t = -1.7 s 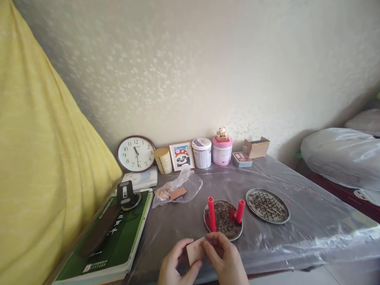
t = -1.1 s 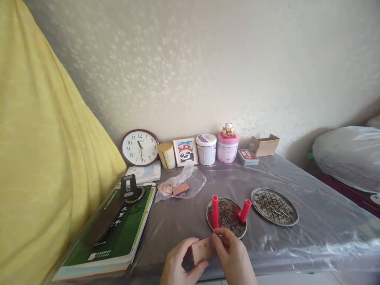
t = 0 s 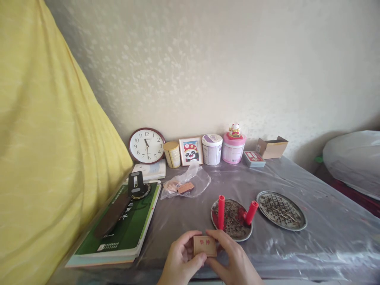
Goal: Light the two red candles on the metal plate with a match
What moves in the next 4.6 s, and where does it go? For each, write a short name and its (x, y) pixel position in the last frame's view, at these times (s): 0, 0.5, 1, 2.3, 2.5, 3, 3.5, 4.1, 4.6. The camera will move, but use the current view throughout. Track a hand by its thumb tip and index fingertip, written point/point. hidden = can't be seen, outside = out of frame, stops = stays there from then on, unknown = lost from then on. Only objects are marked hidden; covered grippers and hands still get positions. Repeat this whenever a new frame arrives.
small brown matchbox with red print: (205, 245) (207, 246) (208, 246) (202, 254) (205, 258) (216, 262) (203, 253) stops
left hand: (204, 253)/(201, 234) (198, 239)/(200, 236) (198, 240)/(201, 237) (215, 268)/(209, 255) (215, 277)/(213, 260) (210, 265)/(208, 241) (198, 243)/(197, 226) (210, 280)/(201, 226) (214, 278)/(205, 229)
right hand: (210, 260)/(205, 233) (215, 260)/(207, 238) (216, 259)/(208, 235) (209, 251)/(202, 256) (211, 258)/(205, 264) (222, 231)/(220, 237) (216, 241)/(211, 247) (213, 248)/(209, 253) (212, 250)/(208, 254)

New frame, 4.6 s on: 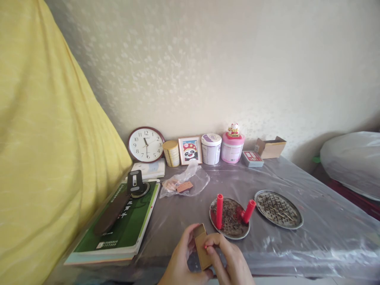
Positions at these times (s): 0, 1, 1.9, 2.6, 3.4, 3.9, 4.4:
small brown matchbox with red print: (203, 249) (205, 246) (195, 238) stops
wooden matchstick: hidden hidden (218, 229) (214, 226) (217, 231) (210, 240) (207, 243)
left hand: (212, 275)/(203, 227) (205, 270)/(203, 231) (191, 252)/(197, 228) (186, 245)/(197, 228) (188, 245)/(197, 227) (193, 249)/(197, 228) (195, 248)/(197, 228)
right hand: (210, 248)/(206, 252) (213, 244)/(209, 246) (225, 233)/(223, 230) (220, 238)/(215, 231) (223, 236)/(221, 231) (218, 248)/(213, 245) (218, 251)/(212, 248)

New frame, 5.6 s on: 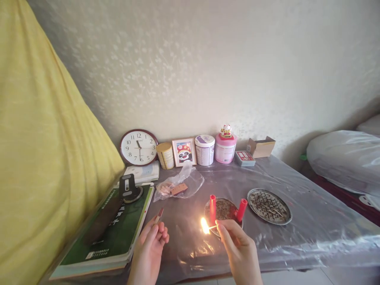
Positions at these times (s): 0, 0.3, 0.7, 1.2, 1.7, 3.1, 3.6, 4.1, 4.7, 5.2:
wooden matchstick: (212, 227) (213, 227) (216, 227) (219, 219) (225, 202) (221, 199) (220, 199) (239, 200) (254, 201) (252, 202)
right hand: (219, 227)/(214, 228) (221, 225)/(218, 233) (223, 223)/(219, 230) (227, 217)/(223, 222) (236, 205)/(232, 205) (228, 203)/(226, 201) (229, 202)/(226, 201) (248, 202)/(245, 205) (263, 201)/(260, 205) (261, 202)/(259, 207)

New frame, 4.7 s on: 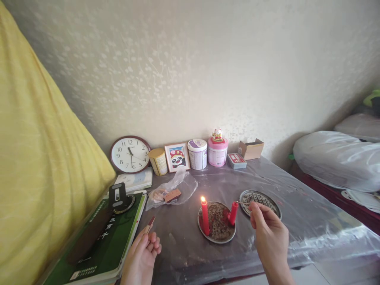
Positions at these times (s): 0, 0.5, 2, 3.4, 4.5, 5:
small brown matchbox with red print: (150, 224) (150, 224) (151, 224) (150, 226) (154, 234) (182, 254)
wooden matchstick: (243, 203) (242, 204) (243, 203) (272, 205) hidden hidden
left hand: (148, 232)/(152, 223) (149, 232)/(153, 223) (149, 231)/(152, 223) (149, 233)/(153, 227) (159, 239)/(159, 231) (185, 264)/(173, 240)
right hand: (251, 203)/(250, 206) (250, 203)/(249, 209) (250, 202)/(248, 206) (279, 205)/(278, 207) (252, 230)/(251, 226) (187, 258)/(178, 256)

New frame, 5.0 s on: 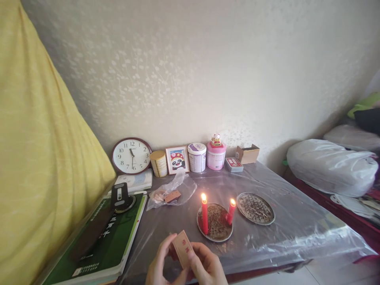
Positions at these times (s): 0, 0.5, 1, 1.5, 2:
left hand: (186, 259)/(174, 236) (190, 266)/(180, 235) (175, 251)/(176, 237) (178, 248)/(182, 248) (177, 247)/(180, 246)
right hand: (189, 251)/(180, 251) (189, 250)/(183, 253) (188, 252)/(182, 249) (184, 258)/(185, 244) (191, 250)/(187, 244)

